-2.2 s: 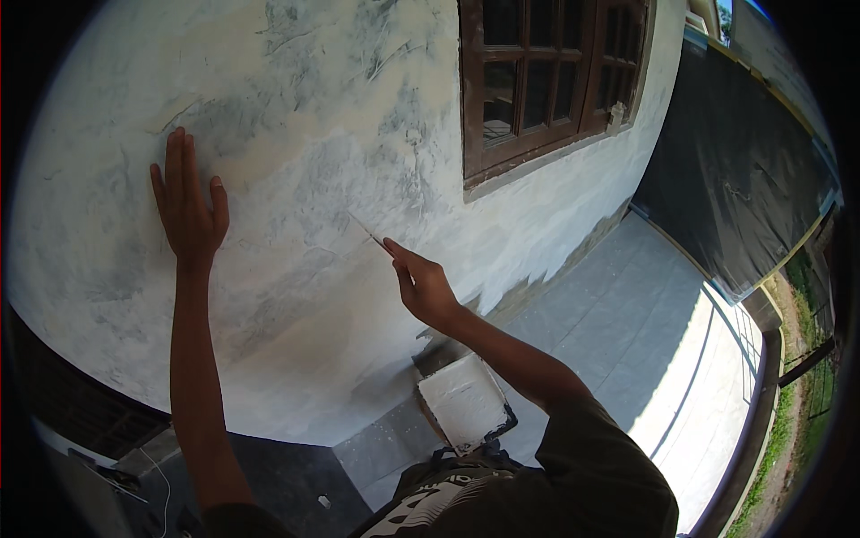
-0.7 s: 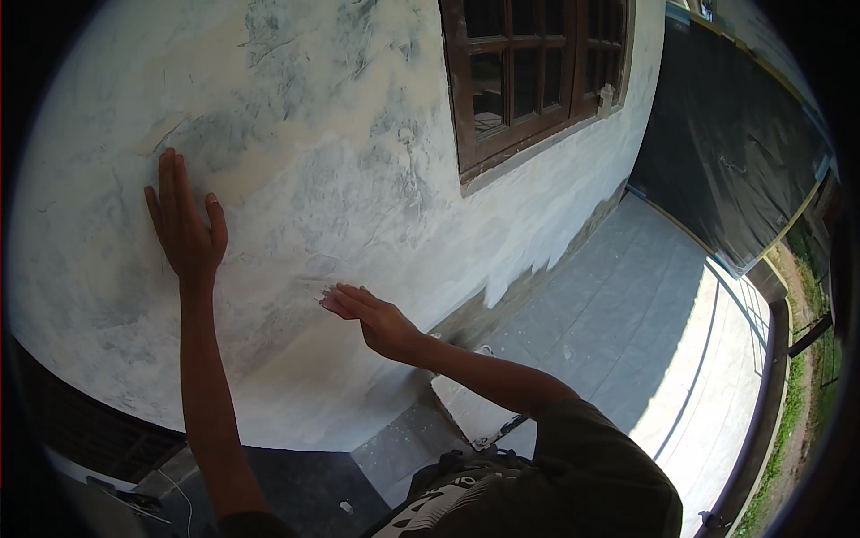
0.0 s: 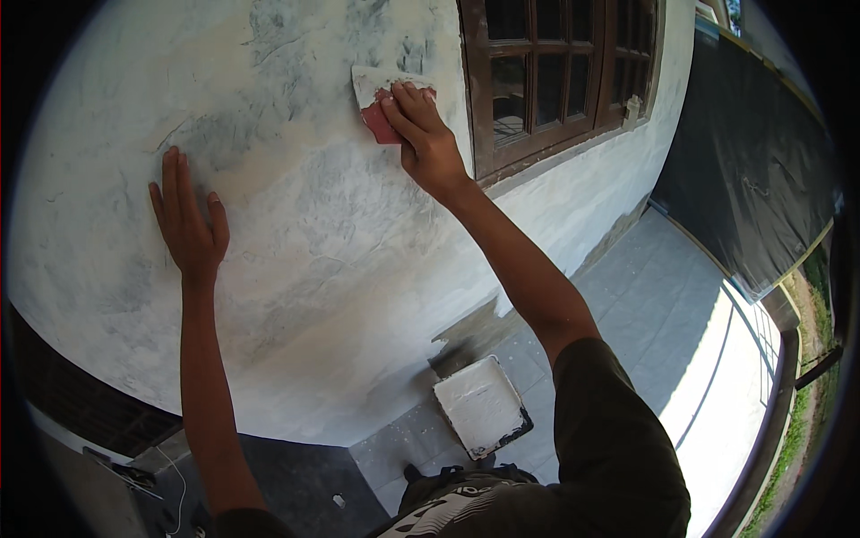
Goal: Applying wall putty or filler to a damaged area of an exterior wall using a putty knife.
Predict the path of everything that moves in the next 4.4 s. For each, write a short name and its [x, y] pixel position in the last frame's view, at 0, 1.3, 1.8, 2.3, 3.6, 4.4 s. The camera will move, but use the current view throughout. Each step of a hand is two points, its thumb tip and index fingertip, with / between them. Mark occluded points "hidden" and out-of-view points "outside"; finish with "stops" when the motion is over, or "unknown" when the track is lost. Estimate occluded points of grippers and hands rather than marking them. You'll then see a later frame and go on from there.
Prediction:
red-handled putty scraper: [387, 98] [445, 170] [324, 110] [422, 70] [371, 243] [410, 335]
left hand: [207, 191]/[184, 150] [215, 189]/[188, 148] [213, 189]/[186, 147] [219, 194]/[193, 148] [136, 164]/[110, 133] [140, 166]/[115, 134]
right hand: [410, 134]/[385, 100] [451, 194]/[451, 169] [334, 168]/[342, 120] [422, 114]/[422, 74] [406, 251]/[389, 229] [413, 345]/[409, 344]

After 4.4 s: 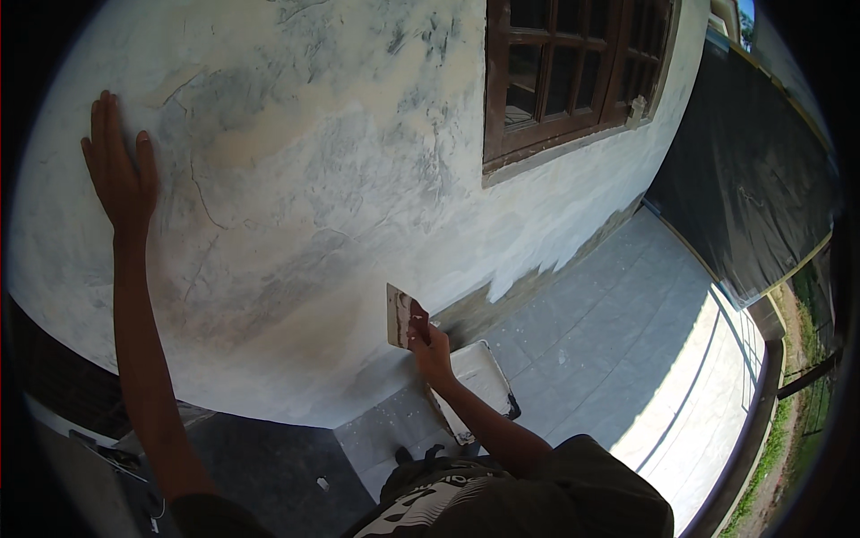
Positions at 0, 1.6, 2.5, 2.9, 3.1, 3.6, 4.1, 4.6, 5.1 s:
red-handled putty scraper: [406, 317] [336, 230] [361, 175] [365, 186] [366, 253] [448, 35] [448, 97] [361, 205] [488, 70]
left hand: [139, 129]/[117, 94] [229, 169]/[230, 118] [309, 77]/[332, 33] [315, 85]/[332, 40] [322, 90]/[340, 47] [320, 89]/[346, 45] [321, 88]/[342, 43] [305, 82]/[338, 36] [303, 79]/[339, 36]
right hand: [409, 327]/[404, 326] [361, 261]/[353, 232] [392, 198]/[376, 166] [375, 221]/[365, 184] [386, 277]/[381, 254] [459, 71]/[455, 39] [448, 131]/[452, 97] [375, 237]/[374, 203] [448, 87]/[470, 79]

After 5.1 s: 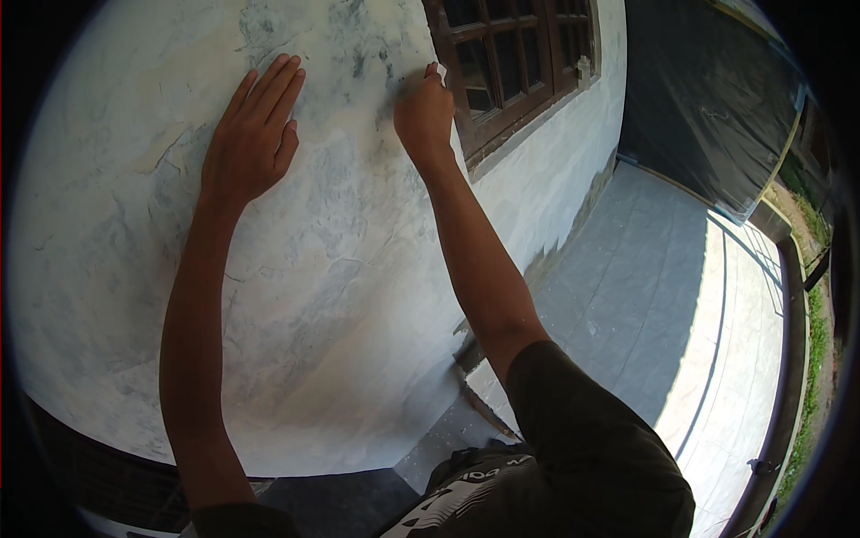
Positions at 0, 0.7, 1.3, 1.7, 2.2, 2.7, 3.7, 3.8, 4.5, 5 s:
red-handled putty scraper: [438, 73] [411, 37] [448, 288] [453, 123] [376, 72] [398, 167] [407, 37] [386, 60] [334, 158] [433, 83]
left hand: [276, 121]/[300, 73] [261, 118]/[279, 58] [272, 119]/[293, 65] [294, 152]/[306, 99] [278, 189]/[273, 133] unknown
right hand: [407, 98]/[424, 85] [416, 88]/[411, 55] [453, 303]/[449, 287] [465, 139]/[461, 118] [403, 99]/[377, 70] [431, 175]/[409, 153] [416, 73]/[409, 44] [403, 91]/[394, 57] [359, 194]/[347, 154] [433, 122]/[430, 95]

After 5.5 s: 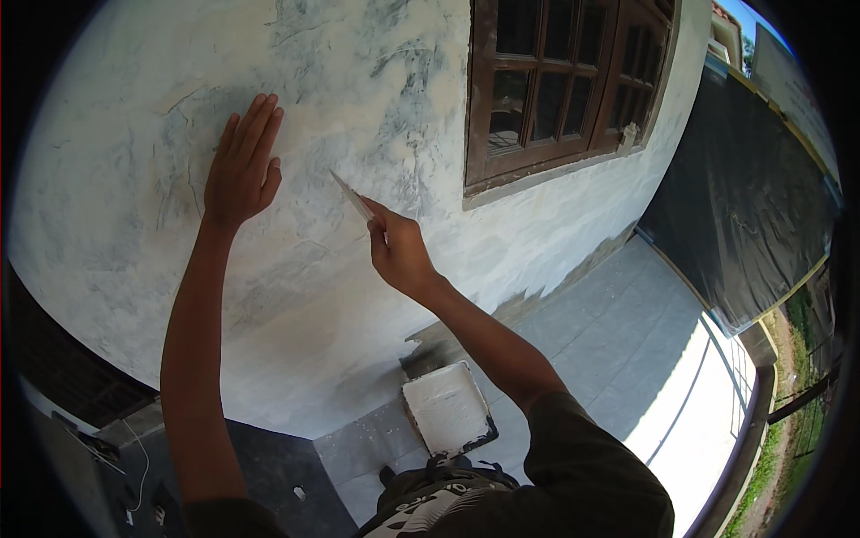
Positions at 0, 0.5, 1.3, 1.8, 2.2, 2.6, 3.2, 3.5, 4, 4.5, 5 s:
red-handled putty scraper: [356, 199] [366, 246] [381, 211] [402, 107] [393, 273] [401, 95] [415, 88] [390, 283] [413, 80] [443, 81] [398, 307]
left hand: [266, 155]/[278, 108] [275, 155]/[283, 107] [279, 160]/[283, 107] stops
right hand: [377, 210]/[368, 181] [390, 263]/[373, 234] [404, 223]/[378, 200] [407, 147]/[402, 107] [412, 290]/[401, 266] [399, 140]/[411, 98] [416, 132]/[417, 90] [415, 287]/[395, 269] [421, 118]/[412, 78] [455, 125]/[443, 82] [427, 309]/[407, 295]

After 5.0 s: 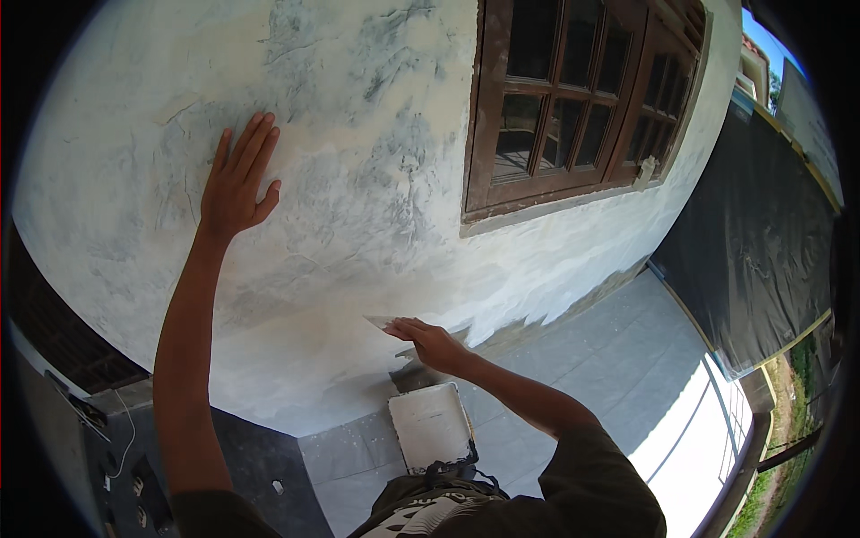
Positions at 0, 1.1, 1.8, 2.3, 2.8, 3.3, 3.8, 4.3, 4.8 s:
red-handled putty scraper: [386, 324] [406, 120] [399, 93] [441, 102] [384, 262] [347, 182] [405, 107] [421, 190] [360, 232]
right hand: [414, 330]/[396, 313] [404, 163]/[407, 123] [403, 137]/[406, 94] [456, 147]/[452, 101] [407, 287]/[395, 263] [360, 218]/[356, 178] [403, 141]/[412, 101] [429, 214]/[425, 184] [384, 253]/[367, 222]

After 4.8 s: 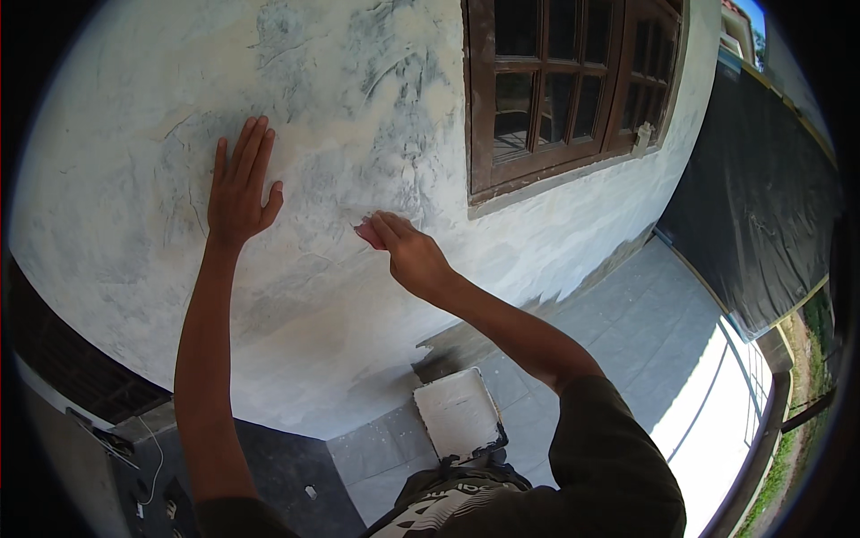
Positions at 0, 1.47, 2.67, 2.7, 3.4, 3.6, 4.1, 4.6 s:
red-handled putty scraper: [370, 226] [395, 201] [435, 78] [431, 68] [422, 91] [387, 119] [429, 77] [406, 334]
right hand: [395, 245]/[376, 216] [405, 227]/[392, 192] [449, 132]/[440, 86] [447, 110]/[441, 63] [440, 132]/[437, 88] [398, 163]/[388, 119] [441, 120]/[445, 77] [422, 355]/[413, 334]

